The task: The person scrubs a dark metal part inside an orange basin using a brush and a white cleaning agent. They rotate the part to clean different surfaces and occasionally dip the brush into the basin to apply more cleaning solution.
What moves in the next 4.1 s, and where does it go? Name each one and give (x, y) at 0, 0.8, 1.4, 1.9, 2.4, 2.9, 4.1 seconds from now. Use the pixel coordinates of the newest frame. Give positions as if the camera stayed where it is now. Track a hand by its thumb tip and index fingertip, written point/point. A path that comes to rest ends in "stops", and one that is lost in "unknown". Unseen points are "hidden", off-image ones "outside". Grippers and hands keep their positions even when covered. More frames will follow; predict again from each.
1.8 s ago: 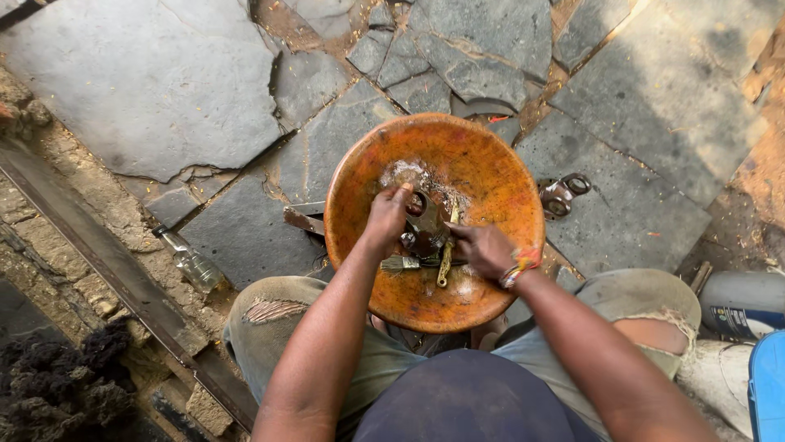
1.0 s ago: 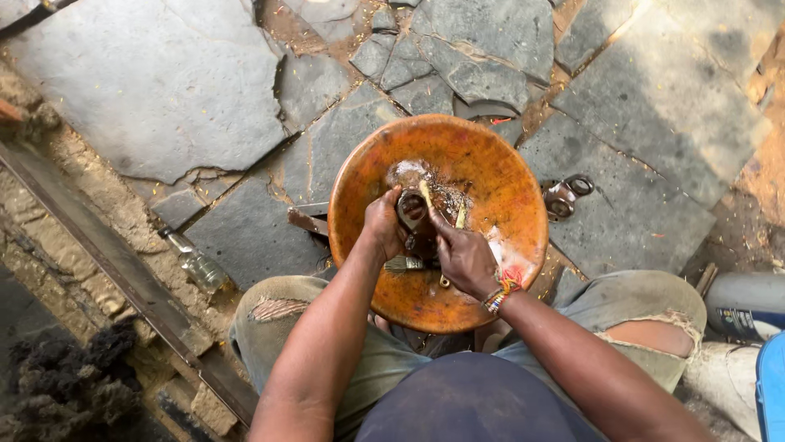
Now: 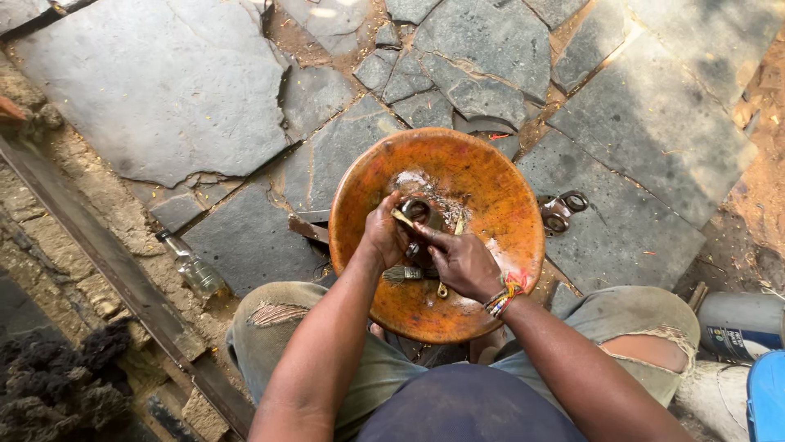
cream toothbrush: (410, 223) (433, 217) (430, 230) (425, 223) (434, 215) (450, 272) (445, 243)
left hand: (394, 192)/(417, 196) (407, 193)/(416, 200) (421, 201)/(424, 207) (406, 196)/(417, 206) (415, 201)/(419, 203) (421, 207)/(415, 218) (409, 199)/(412, 211)
right hand: (431, 250)/(414, 226) (465, 239)/(439, 221) (451, 245)/(434, 230) (442, 228)/(427, 221) (460, 233)/(446, 222) (451, 283)/(448, 256) (463, 253)/(454, 245)

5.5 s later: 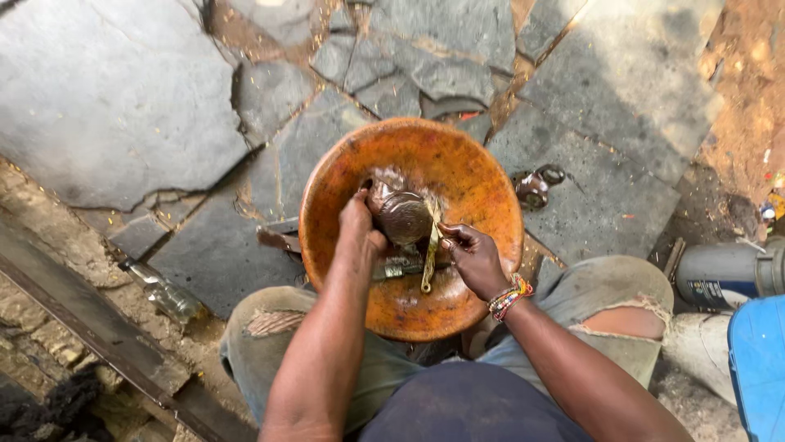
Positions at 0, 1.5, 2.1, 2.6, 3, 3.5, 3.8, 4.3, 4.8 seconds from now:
dark metal part: (399, 211) (405, 209) (401, 202) (396, 196) (398, 196) (401, 194) (394, 193) (392, 205) (394, 201)
cream toothbrush: (438, 221) (433, 207) (428, 192) (422, 192) (428, 193) (450, 212) (441, 224) (435, 234) (435, 249)
left hand: (362, 189)/(374, 189) (399, 179)/(390, 187) (394, 180)/(390, 180) (373, 173)/(383, 176) (381, 174)/(381, 180) (395, 179)/(385, 180) (373, 201)/(368, 189) (369, 235)/(375, 226) (394, 225)/(389, 220)
right hand: (443, 242)/(438, 229) (440, 229)/(437, 214) (442, 217)/(435, 197) (434, 212)/(426, 192) (438, 219)/(430, 197) (464, 232)/(454, 212) (441, 247)/(439, 220) (431, 243)/(437, 221) (431, 234)/(436, 215)

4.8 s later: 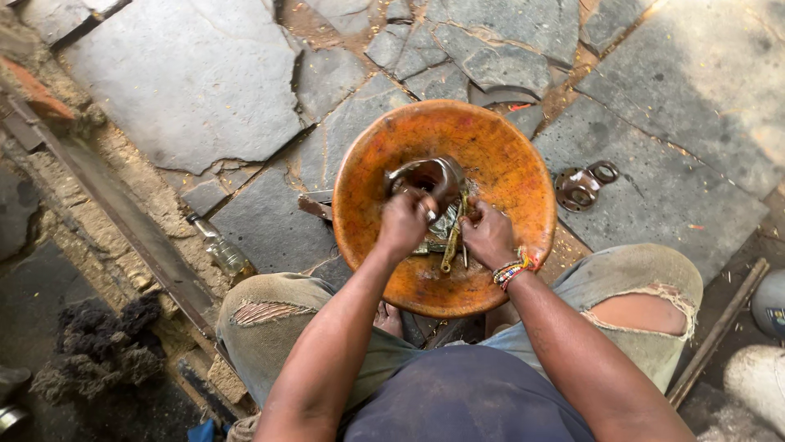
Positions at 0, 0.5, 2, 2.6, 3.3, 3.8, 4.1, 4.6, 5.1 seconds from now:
dark metal part: (428, 182) (429, 184) (435, 206) (430, 198) (429, 194) (434, 201) (436, 196) stops
cream toothbrush: (465, 236) (472, 190) (453, 241) (445, 230) (460, 242) (471, 252) (446, 230) (447, 218) (470, 235)
left hand: (425, 204)/(422, 200) (413, 185)/(418, 189) (448, 212)/(452, 228) (443, 203)/(436, 222) (445, 209)/(436, 229) (433, 196)/(437, 213) (439, 197)/(439, 201) (438, 196)/(446, 204) (442, 196)/(437, 200)
right hand: (462, 221)/(470, 203) (486, 220)/(488, 198) (469, 249)/(447, 232) (468, 242)/(451, 228) (459, 253)/(448, 238) (467, 233)/(450, 229) (465, 248)/(448, 229) (471, 242)/(450, 221) (440, 241)/(440, 237)

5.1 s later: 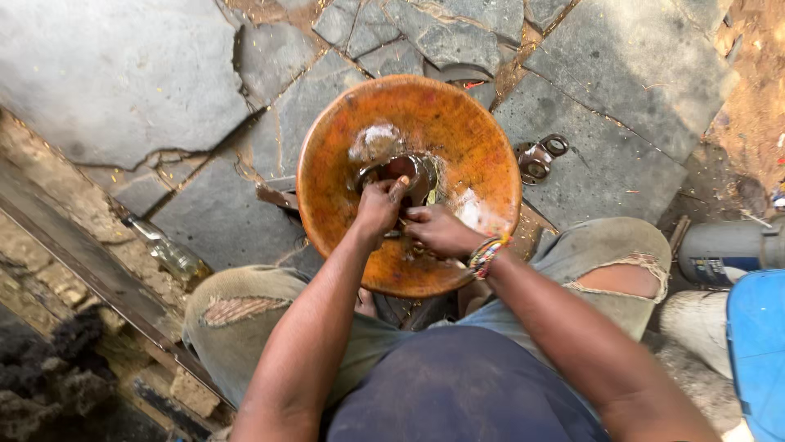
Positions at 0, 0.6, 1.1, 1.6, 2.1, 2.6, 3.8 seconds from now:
cream toothbrush: (438, 219) (475, 241) (435, 211) (409, 191) (397, 189) (409, 166) (392, 200)
left hand: (406, 183)/(401, 188) (394, 174)/(392, 177) (390, 186)/(380, 173) (377, 166)/(380, 168) (381, 174)/(381, 174) (376, 174)/(379, 173) (379, 169)/(384, 168)
right hand: (408, 229)/(408, 225) (469, 226)/(443, 206) (446, 228)/(436, 200) (421, 213)/(420, 196) (409, 206)/(402, 184) (418, 175)/(410, 163) (400, 208)/(387, 194)

